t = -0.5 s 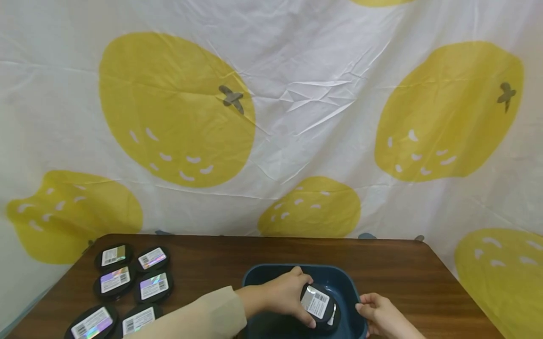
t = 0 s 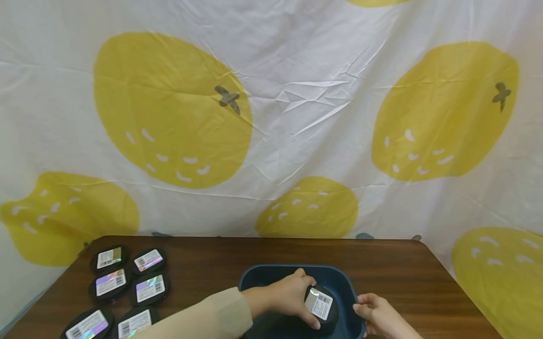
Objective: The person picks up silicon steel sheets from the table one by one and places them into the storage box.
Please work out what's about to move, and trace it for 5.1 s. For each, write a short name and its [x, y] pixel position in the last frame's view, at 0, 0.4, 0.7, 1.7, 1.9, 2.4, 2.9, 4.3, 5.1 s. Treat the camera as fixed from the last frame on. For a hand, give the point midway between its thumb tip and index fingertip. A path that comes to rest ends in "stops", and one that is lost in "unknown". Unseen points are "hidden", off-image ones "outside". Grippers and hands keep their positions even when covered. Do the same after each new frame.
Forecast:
left hand: [309, 295] [312, 296] [313, 295] [314, 291] [316, 290] [308, 292] [291, 288] [251, 281] [234, 287]

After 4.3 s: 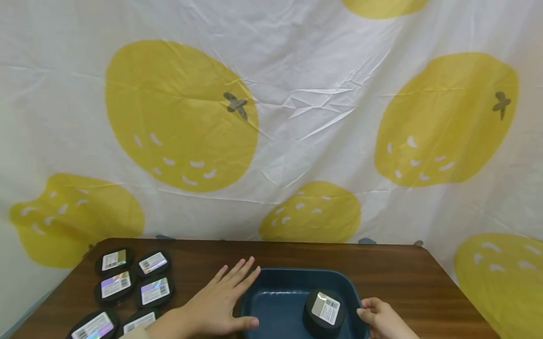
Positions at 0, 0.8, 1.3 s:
left hand: [256, 284] [239, 290] [221, 297]

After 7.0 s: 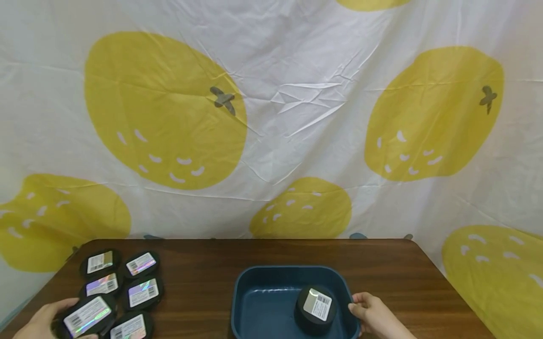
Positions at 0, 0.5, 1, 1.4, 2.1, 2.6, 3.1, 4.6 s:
black round disc with holographic label: hidden hidden [118, 309] [136, 305] [168, 299] [191, 293] [211, 289] [277, 283]

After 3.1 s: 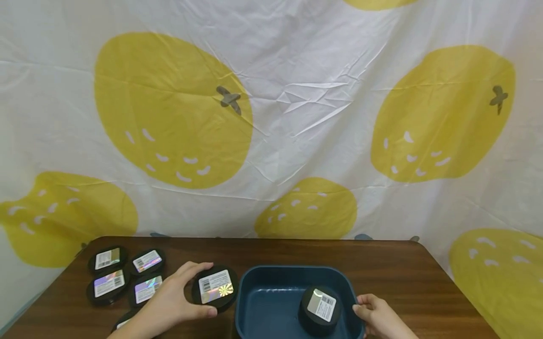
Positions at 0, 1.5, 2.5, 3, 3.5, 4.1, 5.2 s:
black round disc with holographic label: [216, 287] [281, 282] [312, 288] [320, 295] [322, 299] stops
left hand: [218, 276] [277, 272] [305, 278] [311, 286] [313, 289] [314, 291] [312, 285]

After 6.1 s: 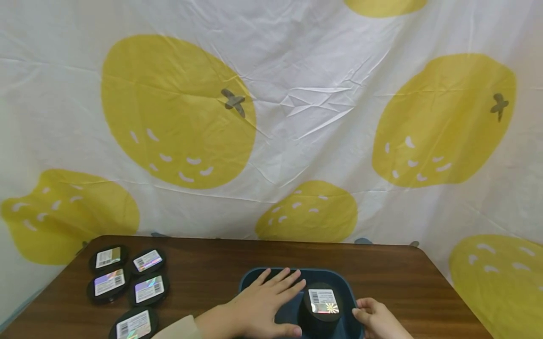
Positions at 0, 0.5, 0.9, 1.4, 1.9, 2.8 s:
left hand: [297, 292] [282, 291] unknown

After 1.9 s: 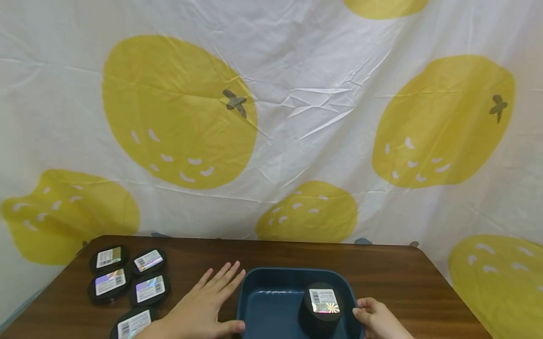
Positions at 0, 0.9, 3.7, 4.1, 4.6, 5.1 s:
black round disc with holographic label: [134, 324] hidden hidden [168, 306] [197, 294] [219, 287]
left hand: [243, 287] [194, 296] unknown

